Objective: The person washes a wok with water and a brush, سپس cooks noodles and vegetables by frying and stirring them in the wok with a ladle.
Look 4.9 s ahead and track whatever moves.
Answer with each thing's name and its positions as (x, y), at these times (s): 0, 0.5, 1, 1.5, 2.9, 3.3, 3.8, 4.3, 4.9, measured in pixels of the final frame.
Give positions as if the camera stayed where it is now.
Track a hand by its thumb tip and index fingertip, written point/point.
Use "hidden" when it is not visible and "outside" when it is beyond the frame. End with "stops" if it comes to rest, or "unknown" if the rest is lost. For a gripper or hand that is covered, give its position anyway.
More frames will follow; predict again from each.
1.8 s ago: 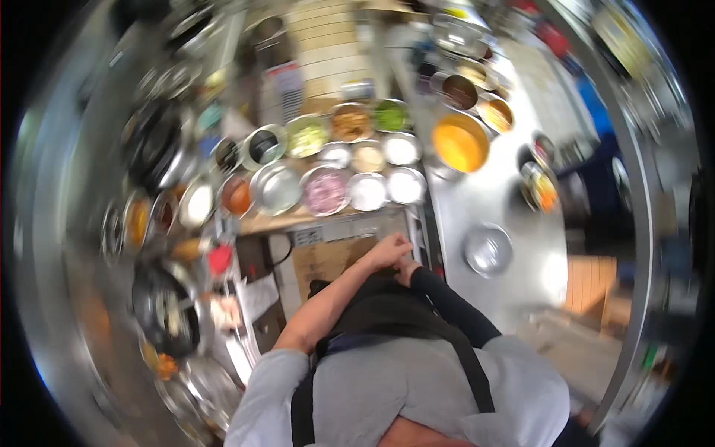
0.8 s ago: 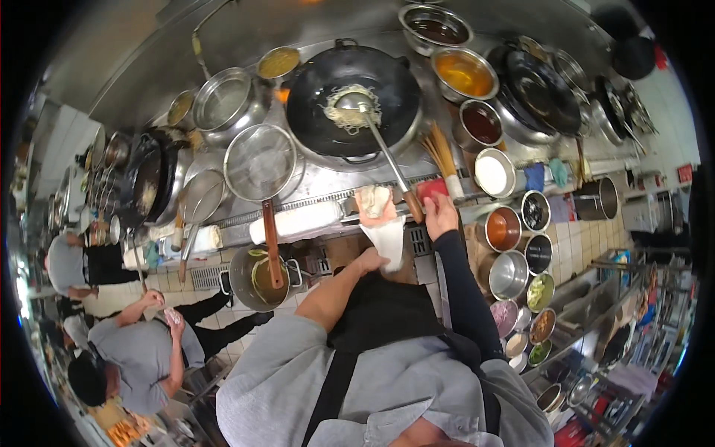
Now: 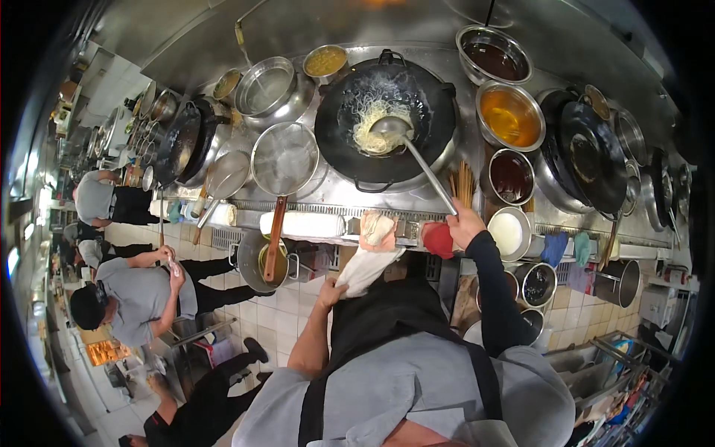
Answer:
long steel ladle: (417, 159) (429, 153) (380, 175) (395, 158) (433, 142) (427, 148) (393, 171) (426, 153) (415, 145)
wooden-handled mesh strainer: (284, 165) (284, 165) (284, 165) (284, 165) (284, 165) (284, 165) (282, 164) (271, 167) (264, 132)
long white cloth: (364, 269) (364, 276) (349, 276) (362, 261) hidden hidden hidden hidden hidden
pale noodles: (380, 127) (381, 132) (374, 132) (367, 136) (386, 135) (380, 134) (359, 132) (368, 132) (374, 126)
left hand: (347, 287)/(343, 284) (343, 290)/(340, 289) (337, 289)/(336, 285) (322, 312)/(321, 314) (337, 302)/(338, 303) (334, 308)/(335, 309) (286, 274)/(295, 277) (278, 249)/(287, 244) (276, 229)/(270, 216)
right hand: (447, 215)/(450, 196) (443, 217)/(445, 207) (397, 256)/(397, 249) (399, 236)/(406, 225) (446, 202)/(451, 193) (436, 210)/(437, 208) (406, 210)/(395, 210) (399, 216)/(404, 217) (413, 208)/(422, 199)

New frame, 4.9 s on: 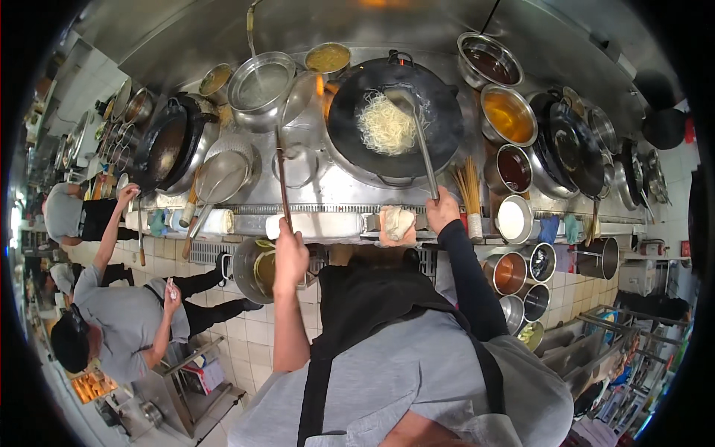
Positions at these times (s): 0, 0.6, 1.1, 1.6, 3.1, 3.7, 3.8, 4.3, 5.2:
long steel ladle: (422, 141) (418, 154) (425, 154) (432, 148) (471, 154) (415, 151) (420, 158) (429, 156) (438, 147)
wooden-handled mesh strainer: (280, 125) (285, 167) stops
left hand: (296, 233)/(287, 219) (290, 258)/(293, 258) (325, 228)/(318, 221) (333, 236)/(325, 225) stops
right hand: (433, 200)/(439, 191) (452, 211)/(453, 194) (440, 211)/(444, 202) (437, 207)/(443, 198) (475, 223)/(483, 208) (432, 202)/(430, 200) (439, 210)/(436, 208) (443, 203)/(444, 192) (440, 201)/(441, 197)

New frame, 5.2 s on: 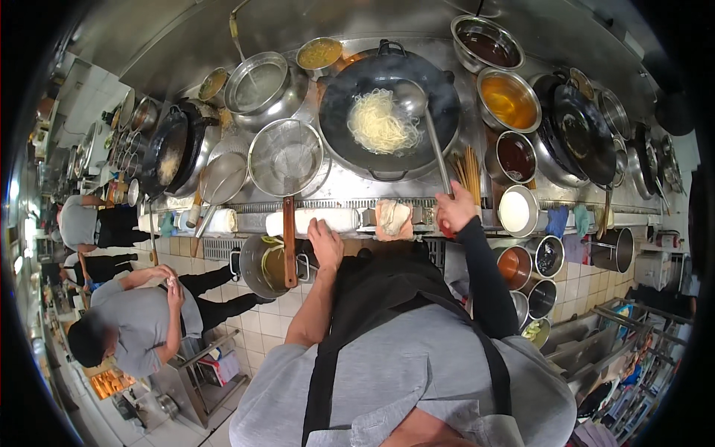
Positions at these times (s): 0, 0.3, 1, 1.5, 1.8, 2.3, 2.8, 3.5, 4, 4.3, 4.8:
long steel ladle: (433, 139) (420, 147) (423, 121) (405, 132) (425, 133) (427, 142) (428, 152) (440, 167) (408, 159) (375, 134) (424, 132)
black two-handled wok: (389, 113) (389, 113) (389, 113) (389, 113) (389, 113) (394, 110) (396, 111) (384, 139) (345, 157) (325, 131) (354, 123)
small cream cloth: (392, 217) (392, 217) (398, 213) (389, 220) (361, 223) (379, 177) (380, 177) (349, 207) (311, 229) (302, 220) (332, 207)
pale noodles: (381, 122) (381, 121) (389, 121) (390, 117) (386, 127) (391, 126) (388, 117) (380, 142) (331, 151) (306, 151) (282, 162)
right hand: (436, 195)/(438, 191) (422, 199)/(422, 199) (429, 185)/(436, 179) (430, 193)/(435, 177) (442, 193)/(448, 177) (444, 205)/(446, 189) (441, 225)/(445, 213) (455, 264)/(464, 248) (453, 267)/(462, 248) (438, 233)/(444, 209) (466, 230)/(473, 210)

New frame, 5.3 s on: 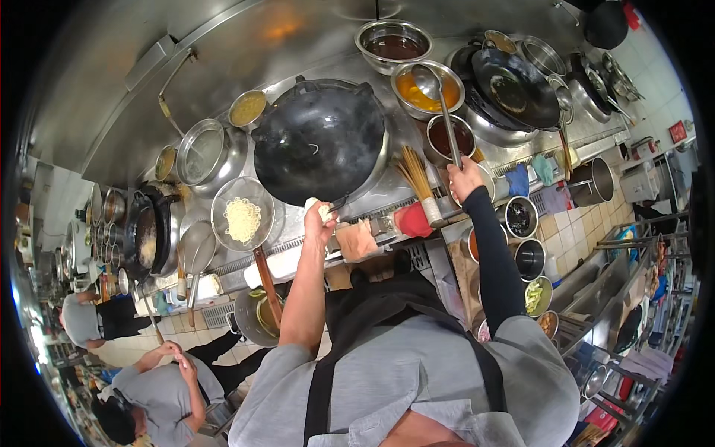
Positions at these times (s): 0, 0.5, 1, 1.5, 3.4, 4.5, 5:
long steel ladle: (446, 118) (463, 113) (433, 129) (345, 176) (330, 177) stops
black two-handled wok: (318, 145) (325, 163) (321, 140) stops
small cream cloth: (318, 210) (320, 226) (330, 203) (336, 240) (314, 224) (335, 207) (355, 269)
handful of chopped red onion: hidden hidden hidden hidden (505, 346) (318, 150) (318, 150)
left hand: (324, 204)/(325, 206) (320, 220)/(324, 222) (333, 195)/(335, 198) (335, 223)/(353, 224) (315, 215)/(319, 216) (345, 199)/(353, 198) (364, 262)/(364, 258)
right hand: (448, 165)/(452, 167) (466, 155)/(463, 157) (459, 183)/(448, 183) (362, 239)/(376, 213) (501, 333)/(506, 329) (381, 251)/(381, 253) (371, 257)/(370, 257)

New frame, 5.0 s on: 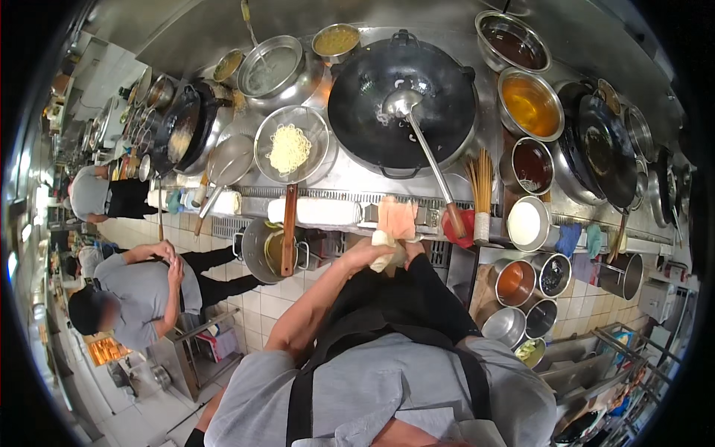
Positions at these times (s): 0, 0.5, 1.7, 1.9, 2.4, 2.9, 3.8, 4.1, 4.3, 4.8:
long steel ladle: (423, 145) (423, 145) (395, 127) (294, 91) (236, 89) (237, 88) (240, 84) (239, 83) (241, 84) (246, 88)
small cream cloth: (383, 250) (387, 243) (400, 218) stops
handful of chopped red onion: (397, 110) (397, 110) (362, 106) (319, 109) stops
left hand: (393, 245)/(395, 240) (396, 244)/(381, 234) (309, 295)/(310, 298) (303, 295)/(305, 297) (298, 289)/(301, 291) (301, 303)/(303, 303) (296, 300)/(299, 299) (296, 294)/(299, 293) (297, 295)/(300, 294) (299, 300)/(301, 300)
right hand: (400, 238)/(399, 237) (417, 257)/(412, 246) (421, 210)/(431, 199) (339, 158)/(343, 158) (255, 91)/(257, 97) (252, 94)/(259, 97) (250, 88)/(256, 92) (249, 86)/(255, 90) (250, 86)/(257, 90) (258, 91)/(264, 94)

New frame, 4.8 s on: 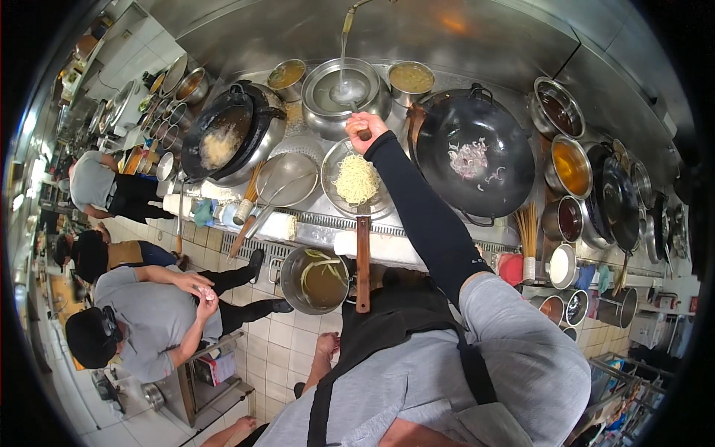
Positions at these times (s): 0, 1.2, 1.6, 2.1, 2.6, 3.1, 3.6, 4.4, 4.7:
long steel ladle: (354, 107) (395, 117) (486, 177) (529, 170) (571, 256) (567, 342) (566, 343) (564, 261) (513, 200)
black two-handled wok: (475, 154) (475, 154) (475, 154) (475, 154) (483, 159) (482, 159) (482, 157) (484, 160) (487, 162)
handful of chopped red onion: (468, 159) (468, 159) (468, 159) hidden hidden hidden (525, 203) (521, 186) (519, 192)
left hand: (338, 333)/(339, 333) (337, 325)/(338, 325) (332, 309)/(333, 310) (399, 223)/(397, 214) (479, 223)/(483, 220) (471, 214)/(474, 212) (470, 214)/(472, 212) (477, 222)/(479, 220) (480, 225)/(484, 223)
right hand: (353, 113)/(359, 118) (419, 141)/(413, 145) (508, 209)/(503, 215) (529, 206)/(529, 214) (522, 320)/(526, 317) (533, 367)/(531, 367) (537, 371)/(536, 368) (522, 330)/(524, 318) (487, 263)/(490, 257)

